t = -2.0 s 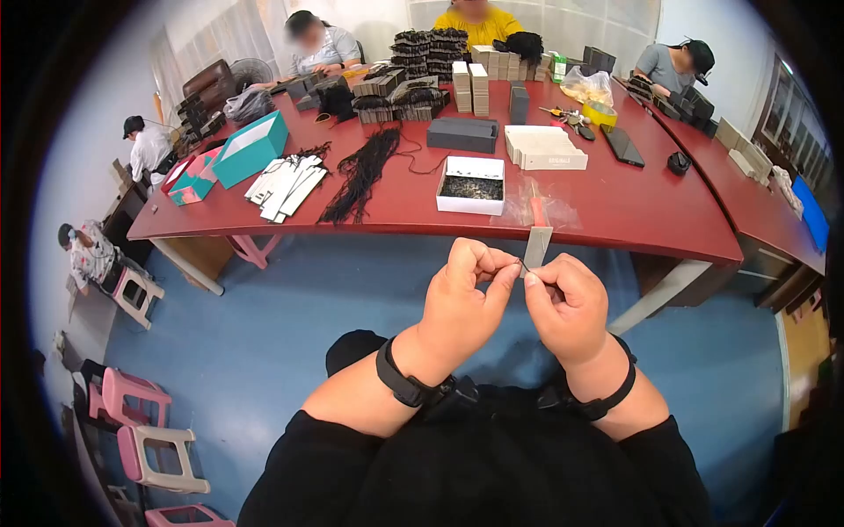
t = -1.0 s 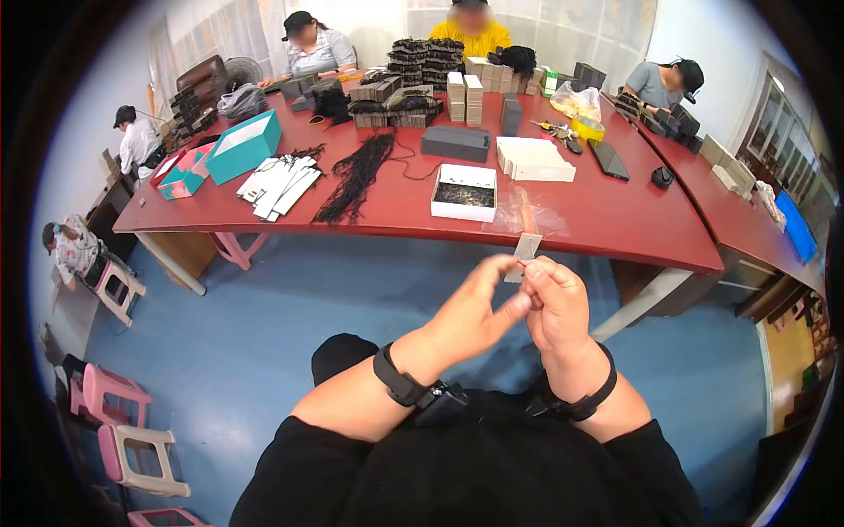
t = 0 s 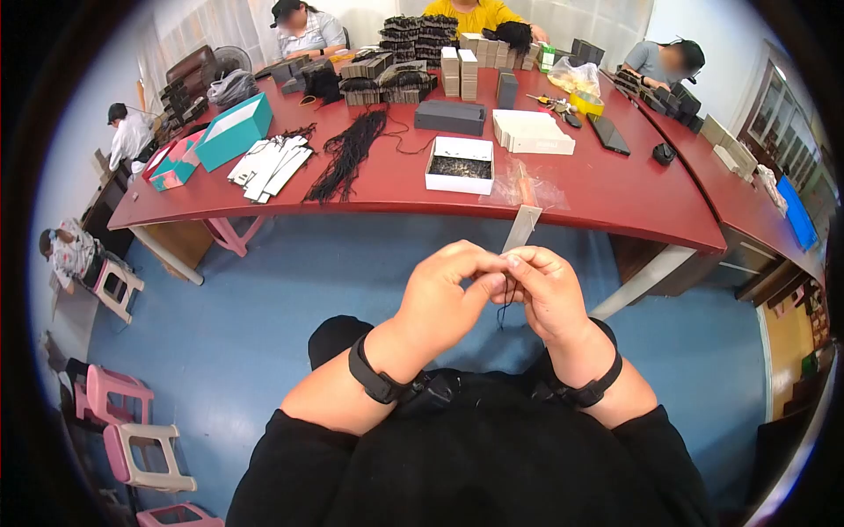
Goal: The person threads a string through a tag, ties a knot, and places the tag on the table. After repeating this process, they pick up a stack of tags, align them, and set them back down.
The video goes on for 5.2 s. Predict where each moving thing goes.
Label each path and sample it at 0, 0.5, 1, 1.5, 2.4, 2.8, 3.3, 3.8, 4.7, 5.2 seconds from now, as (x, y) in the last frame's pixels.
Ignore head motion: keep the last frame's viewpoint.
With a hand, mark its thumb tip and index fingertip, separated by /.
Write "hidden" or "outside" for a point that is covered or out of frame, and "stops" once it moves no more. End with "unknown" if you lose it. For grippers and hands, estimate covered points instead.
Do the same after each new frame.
thin black string: (505, 292) (495, 280) (498, 279) (489, 278) (490, 279) (487, 250) (493, 247) (502, 255) (495, 271) (497, 272)
left hand: (500, 282)/(503, 268) (497, 289)/(493, 260) (482, 270)/(478, 280) (479, 264)/(471, 285) (479, 291)/(478, 286) (474, 250)/(482, 257) (499, 254)/(495, 249) (495, 261)/(494, 254) (497, 288)/(493, 276) (492, 283)/(486, 268)
right hand: (512, 259)/(499, 260) (502, 274)/(492, 274) (496, 289)/(492, 278) (491, 285)/(485, 275) (495, 288)/(495, 286) (486, 258)/(488, 246) (505, 230)/(490, 232) (502, 260)/(511, 256) (501, 277)/(504, 270) (503, 270)/(499, 274)

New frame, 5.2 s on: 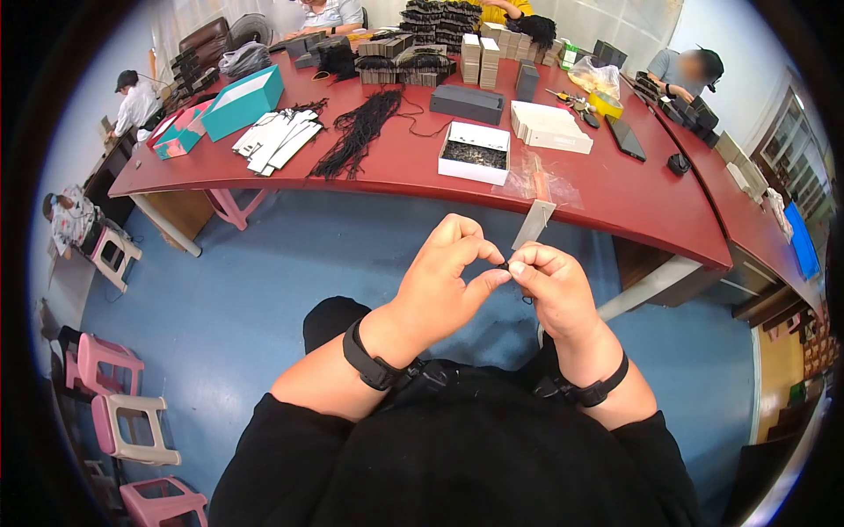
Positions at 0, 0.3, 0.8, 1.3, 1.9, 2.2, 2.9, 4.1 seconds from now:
white paper tag: (533, 225) (533, 225) (533, 225) (533, 225) (534, 238) (509, 266) (509, 292) (501, 299)
thin black string: (508, 266) (505, 269) (527, 251) (523, 224) (506, 241) (522, 243) (531, 249) (521, 279)
left hand: (501, 277)/(497, 261) (500, 274)/(495, 266) (483, 231)/(482, 239) unknown
right hand: (513, 265)/(509, 269) (511, 272)/(507, 275) (550, 255)/(549, 257) (553, 226)/(549, 227) (526, 239)/(523, 238) (513, 277)/(510, 266) (550, 236)/(542, 235) (518, 268)/(506, 262)

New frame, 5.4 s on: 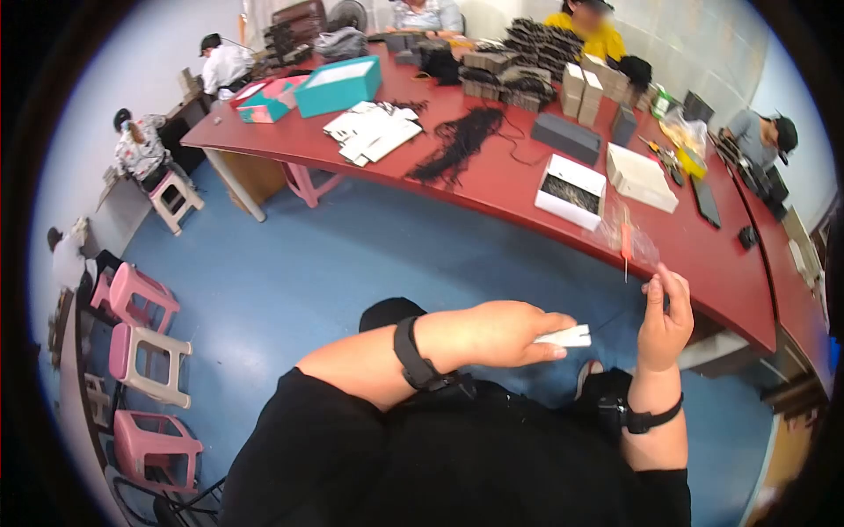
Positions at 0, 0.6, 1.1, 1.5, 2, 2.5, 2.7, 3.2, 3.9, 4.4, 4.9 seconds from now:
black paper tag: hidden hidden hidden hidden hidden hidden hidden hidden (538, 183) (564, 331) (558, 336)
left hand: (557, 359)/(571, 326) (499, 154)/(497, 137) (528, 167)/(527, 157) (545, 142)/(558, 116) (575, 156)/(574, 123) (544, 154)/(561, 123) (520, 153)/(525, 138) (514, 159)/(522, 143) (494, 196)/(487, 190) (541, 301)/(541, 299) (539, 308)/(541, 304)
right hand: (654, 281)/(656, 268) (673, 257)/(670, 250) (676, 246)/(673, 228) (657, 207)/(656, 162) (653, 214)/(649, 163) (659, 211)/(651, 168) (661, 209)/(654, 187) (663, 216)/(653, 193) (653, 218)/(649, 198) (647, 226)/(647, 208) (646, 226)/(651, 212)

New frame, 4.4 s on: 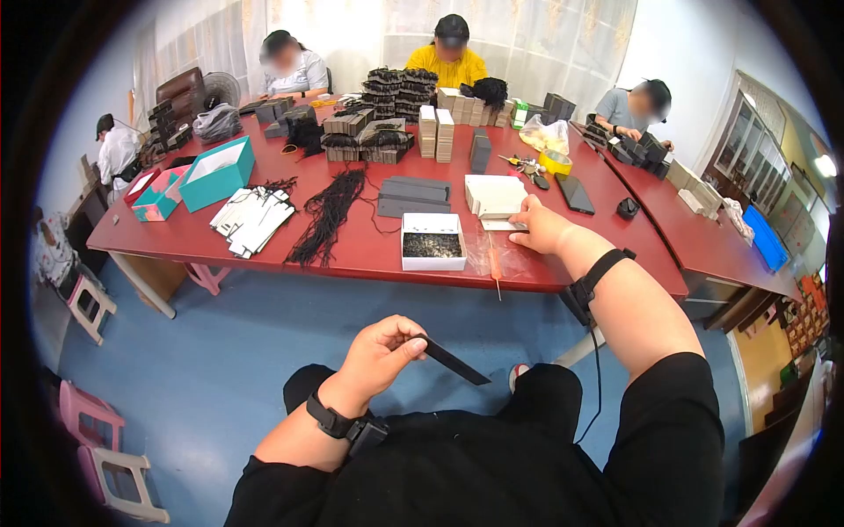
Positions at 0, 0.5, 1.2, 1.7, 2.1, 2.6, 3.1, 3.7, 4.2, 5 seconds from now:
black paper tag: (454, 361) (451, 367) (502, 319) (499, 317) (481, 302) hidden hidden hidden hidden hidden
white paper tag: (502, 225) (502, 229) (544, 239) (513, 327) (496, 315) (490, 295) stops
left hand: (423, 344)/(423, 342) (423, 350)/(425, 346) (503, 303)/(504, 294) (495, 300)/(502, 287) (433, 331)/(434, 323) (386, 363)/(384, 361) (381, 364)/(380, 362) (378, 239)/(369, 231) (373, 168)/(369, 171) (493, 333)/(492, 322)
right hand: (514, 241)/(512, 224) (514, 241)/(516, 227) (536, 242)/(541, 221) (518, 328)/(514, 324) (500, 313)/(494, 314) (517, 224)/(513, 209) (519, 214)/(519, 210) (536, 276)/(537, 284) (536, 319)/(536, 322) (512, 303)/(497, 302)

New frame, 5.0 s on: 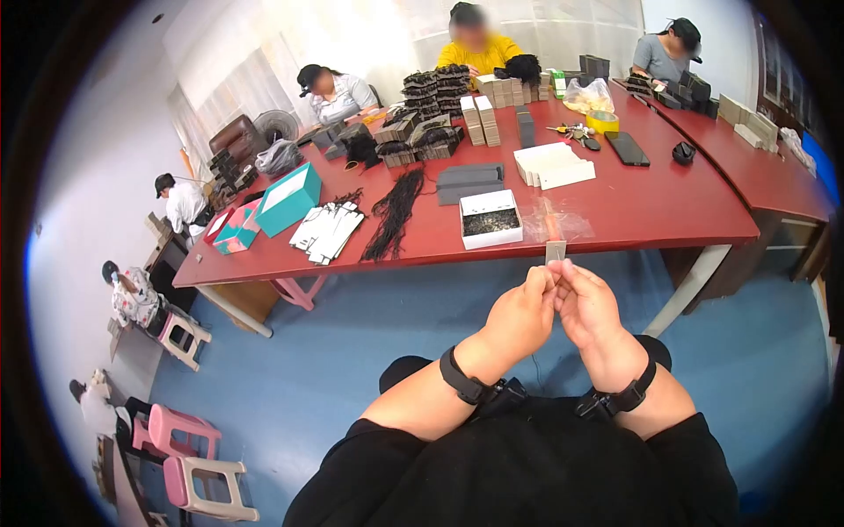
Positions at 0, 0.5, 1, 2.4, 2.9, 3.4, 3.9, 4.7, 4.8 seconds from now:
thin black string: (551, 283) (597, 315) (594, 319) (517, 272) (522, 273) (532, 333) (517, 313) (566, 292) (557, 294)
left hand: (552, 295)/(547, 284) (485, 231)/(483, 224) (483, 208)/(481, 202) (507, 272)/(490, 275) (511, 284)/(504, 288) (518, 290)/(523, 277) (516, 295)/(511, 304) (498, 308)/(500, 316) (489, 304)/(490, 309)
right hand: (566, 263)/(552, 265) (590, 256)/(575, 266) (583, 255)/(571, 264) (523, 276)/(527, 279) (522, 281)/(517, 278) (525, 292)/(520, 297) (521, 307)/(519, 311) (625, 242)/(616, 249) (618, 250)/(610, 257)

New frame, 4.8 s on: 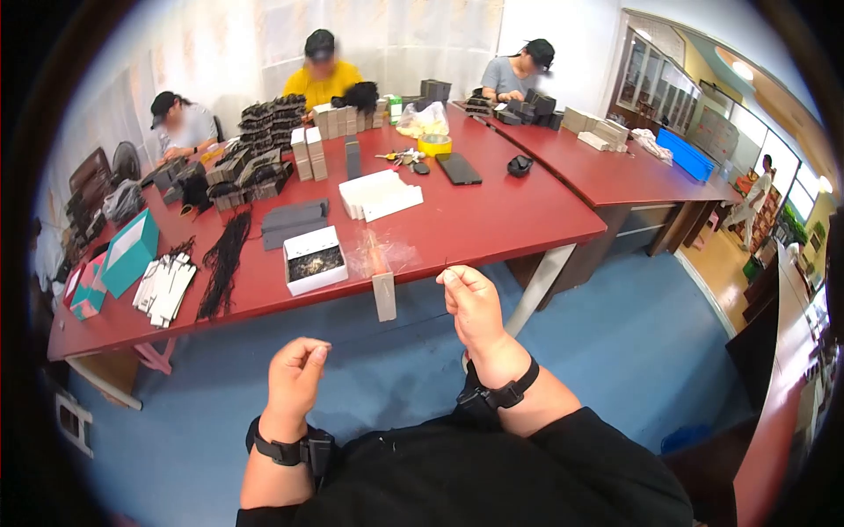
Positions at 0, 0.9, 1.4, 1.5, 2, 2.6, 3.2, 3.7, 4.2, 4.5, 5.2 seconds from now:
thin black string: (392, 328) (373, 369) (369, 358) (368, 355) (365, 361) (327, 321) (327, 340) (344, 381) (343, 343) (356, 330) (346, 343)
left hand: (325, 350)/(327, 355) (361, 367)/(359, 364) (358, 364)/(349, 342) (356, 366)/(347, 337) (366, 367)/(362, 369) (323, 326)/(329, 324) (334, 346)/(324, 346) (338, 380)/(337, 374) (347, 350)/(346, 348) (342, 350)/(330, 341) (337, 349)/(332, 343)
right hand: (448, 273)/(441, 282) (372, 362)/(373, 374) (377, 357)/(380, 366) (377, 355)/(381, 363) (370, 353)/(370, 342) (337, 340)/(325, 324) (336, 331)/(329, 339) (355, 380)/(354, 374) (351, 347)/(350, 344) (363, 328)/(361, 332) (359, 347)/(358, 346)

